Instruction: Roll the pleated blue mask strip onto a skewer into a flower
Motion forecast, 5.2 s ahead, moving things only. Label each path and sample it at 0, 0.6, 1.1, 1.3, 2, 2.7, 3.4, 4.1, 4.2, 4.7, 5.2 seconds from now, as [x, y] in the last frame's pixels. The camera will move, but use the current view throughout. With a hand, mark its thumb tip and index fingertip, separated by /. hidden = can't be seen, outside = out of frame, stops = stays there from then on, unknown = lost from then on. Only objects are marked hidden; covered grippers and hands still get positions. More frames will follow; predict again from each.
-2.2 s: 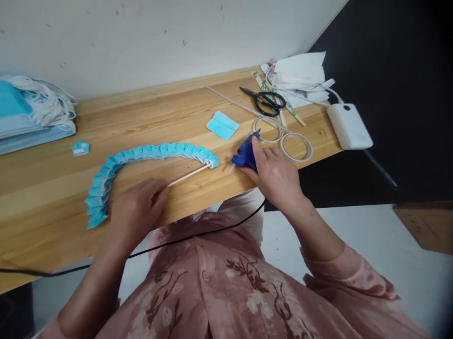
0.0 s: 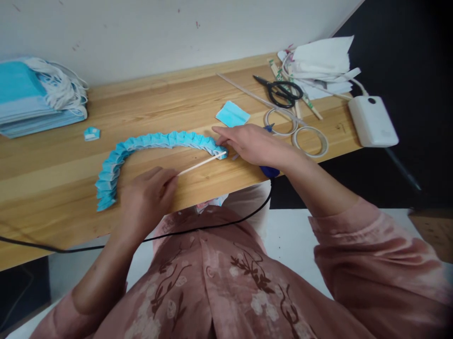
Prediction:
plain wooden skewer: [196, 167] [201, 163] [189, 167] [190, 168] [190, 167] [199, 168] [187, 171] [177, 152] [175, 146] [190, 151] [192, 150]
left hand: [174, 178]/[177, 180] [182, 172]/[185, 174] [166, 179]/[171, 178] [169, 177]/[173, 178] [170, 178]/[174, 176] [179, 178]/[184, 176] [164, 186]/[174, 183] [176, 171]/[182, 168] [180, 170]/[184, 169] [187, 171]/[186, 165] [187, 171]/[188, 163]
right hand: [227, 140]/[210, 138] [226, 140]/[212, 142] [226, 141]/[211, 142] [226, 141]/[212, 143] [227, 141]/[214, 145] [237, 132]/[215, 111] [272, 124]/[252, 100] [311, 139]/[303, 120] [302, 142]/[296, 125] [289, 138]/[283, 131] [286, 137]/[282, 139]

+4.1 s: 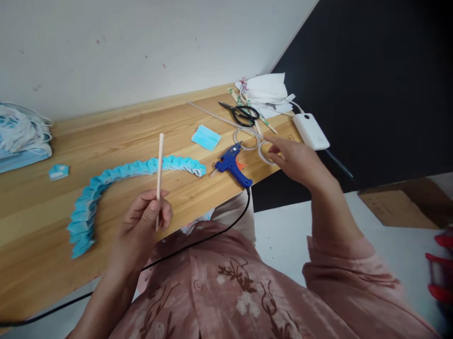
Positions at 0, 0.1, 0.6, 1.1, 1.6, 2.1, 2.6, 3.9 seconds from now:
plain wooden skewer: [159, 181] [157, 176] [171, 176] [173, 175] [179, 176] [171, 187] [177, 185] [181, 183]
left hand: [161, 200]/[166, 195] [165, 198]/[168, 195] [171, 196]/[169, 189] [171, 196]/[170, 188] [167, 195]/[171, 190] [153, 201]/[159, 194] [159, 198]/[166, 191] [168, 192]/[173, 190]
right hand: [271, 152]/[263, 137] [265, 155]/[259, 141] [256, 152]/[250, 147] [254, 151]/[251, 153] [224, 160]/[215, 155] [206, 159]/[186, 150] [201, 160]/[179, 153] [201, 161]/[183, 159]

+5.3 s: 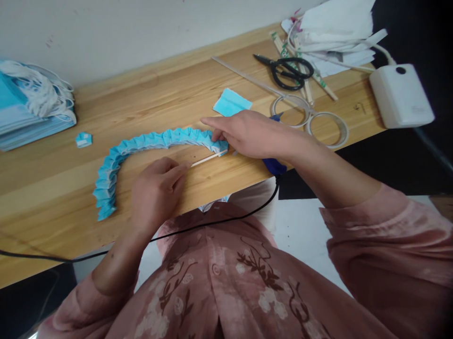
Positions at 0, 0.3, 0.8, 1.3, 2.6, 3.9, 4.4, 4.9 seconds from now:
blue hot glue gun: [273, 165] [273, 165] [273, 165] [273, 165] [289, 141] hidden [257, 149] [255, 150]
plain wooden skewer: [199, 163] [199, 164] [199, 164] [199, 165] [201, 166] [207, 161] stops
left hand: [185, 169]/[188, 171] [186, 170]/[189, 173] [186, 172]/[189, 168] [187, 172]/[189, 173] [185, 173]/[192, 171] [193, 170]/[194, 176] [193, 172]/[192, 180] [192, 174]/[192, 180]
right hand: [225, 135]/[204, 135] [225, 135]/[206, 136] [223, 138]/[206, 138] [271, 137]/[263, 114] [287, 149]/[278, 137] unknown

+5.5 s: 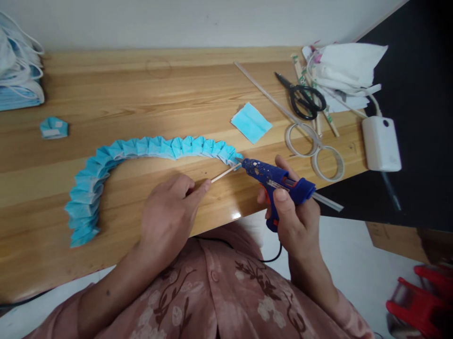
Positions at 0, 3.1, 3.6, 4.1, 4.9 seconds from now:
blue hot glue gun: [277, 183] hidden [280, 185] [278, 180] [313, 180]

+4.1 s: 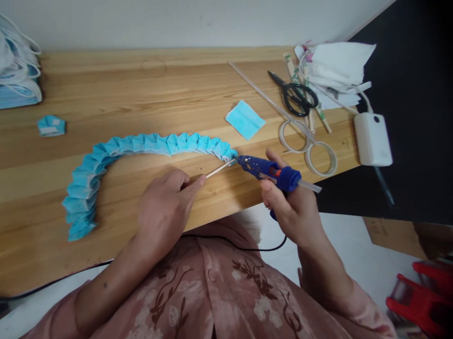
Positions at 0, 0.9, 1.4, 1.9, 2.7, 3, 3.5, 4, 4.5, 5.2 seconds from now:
blue hot glue gun: [270, 173] [303, 172] [288, 170] [316, 169] [430, 206] [332, 170] [304, 143] [331, 175] [287, 170] [269, 168]
right hand: [259, 180]/[259, 156] [299, 175]/[282, 158] [265, 184]/[298, 146] [308, 179]/[314, 143] outside [362, 167]/[325, 178] [322, 140]/[292, 148] [330, 180]/[313, 166] [277, 175]/[275, 151] [262, 172]/[255, 160]

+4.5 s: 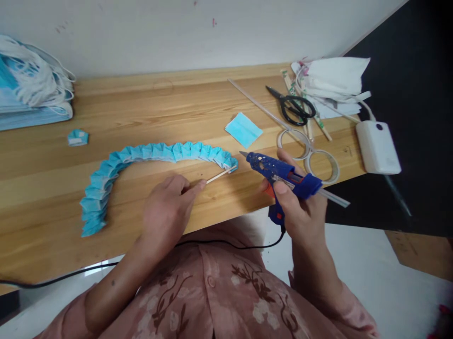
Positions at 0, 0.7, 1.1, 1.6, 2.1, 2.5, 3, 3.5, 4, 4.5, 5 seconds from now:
blue hot glue gun: [280, 176] [263, 174] [262, 174] [261, 174] [263, 176] [264, 177] [262, 175] [260, 174] [268, 174] [267, 173] [262, 174]
right hand: [271, 181]/[270, 159] [256, 177]/[251, 167] [252, 177]/[251, 160] [252, 178]/[250, 163] [253, 180]/[253, 162] [252, 182]/[254, 163] unknown

